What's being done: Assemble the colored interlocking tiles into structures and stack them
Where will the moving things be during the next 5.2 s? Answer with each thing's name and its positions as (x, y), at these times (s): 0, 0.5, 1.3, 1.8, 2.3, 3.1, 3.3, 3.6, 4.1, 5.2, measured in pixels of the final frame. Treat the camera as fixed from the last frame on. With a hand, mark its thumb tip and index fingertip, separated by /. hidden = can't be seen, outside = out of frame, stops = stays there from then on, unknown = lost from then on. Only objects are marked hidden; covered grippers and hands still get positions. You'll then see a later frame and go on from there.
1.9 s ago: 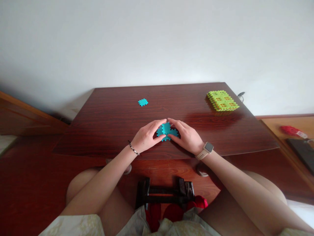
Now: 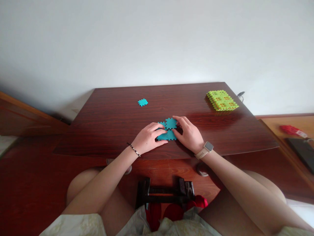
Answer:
left hand: (167, 141)/(167, 134) (167, 141)/(168, 134) (167, 141)/(167, 135) (167, 141)/(167, 135) (167, 141)/(167, 131) (167, 141)/(170, 122) (166, 141)/(169, 122) (167, 142)/(170, 123) stops

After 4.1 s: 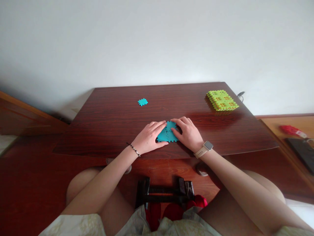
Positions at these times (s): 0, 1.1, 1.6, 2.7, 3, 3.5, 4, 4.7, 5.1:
left hand: (167, 143)/(169, 124) (166, 144)/(169, 125) (167, 144)/(170, 126) (168, 144)/(170, 127) (168, 144)/(169, 129) (168, 144)/(170, 132) stops
right hand: (173, 128)/(170, 121) (172, 129)/(170, 123) (172, 129)/(171, 123) (172, 129)/(170, 123) (172, 129)/(169, 124) (172, 130)/(167, 126) (171, 144)/(167, 122) stops

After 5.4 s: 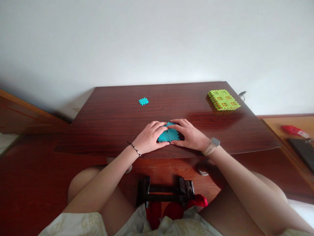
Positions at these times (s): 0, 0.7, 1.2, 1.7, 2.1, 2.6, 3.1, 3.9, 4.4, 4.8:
left hand: (169, 143)/(169, 131) (169, 143)/(169, 131) (169, 143)/(169, 131) (169, 143)/(169, 131) (169, 142)/(169, 133) (169, 142)/(169, 132) (164, 144)/(165, 122) (162, 142)/(165, 123) (163, 141)/(166, 123) (164, 140)/(168, 126)
right hand: (171, 142)/(167, 127) (171, 142)/(166, 128) (170, 142)/(166, 128) (170, 142)/(166, 128) (170, 142)/(165, 128) (170, 142)/(165, 128) (172, 143)/(168, 120) (172, 142)/(168, 121) stops

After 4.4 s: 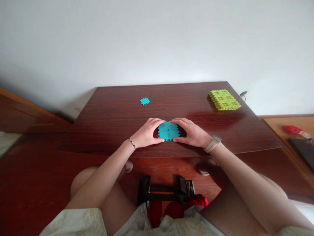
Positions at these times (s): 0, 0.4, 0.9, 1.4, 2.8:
left hand: (164, 141)/(167, 123) (165, 140)/(169, 126) (164, 139)/(170, 129) (164, 139)/(170, 131) (154, 119)/(152, 109)

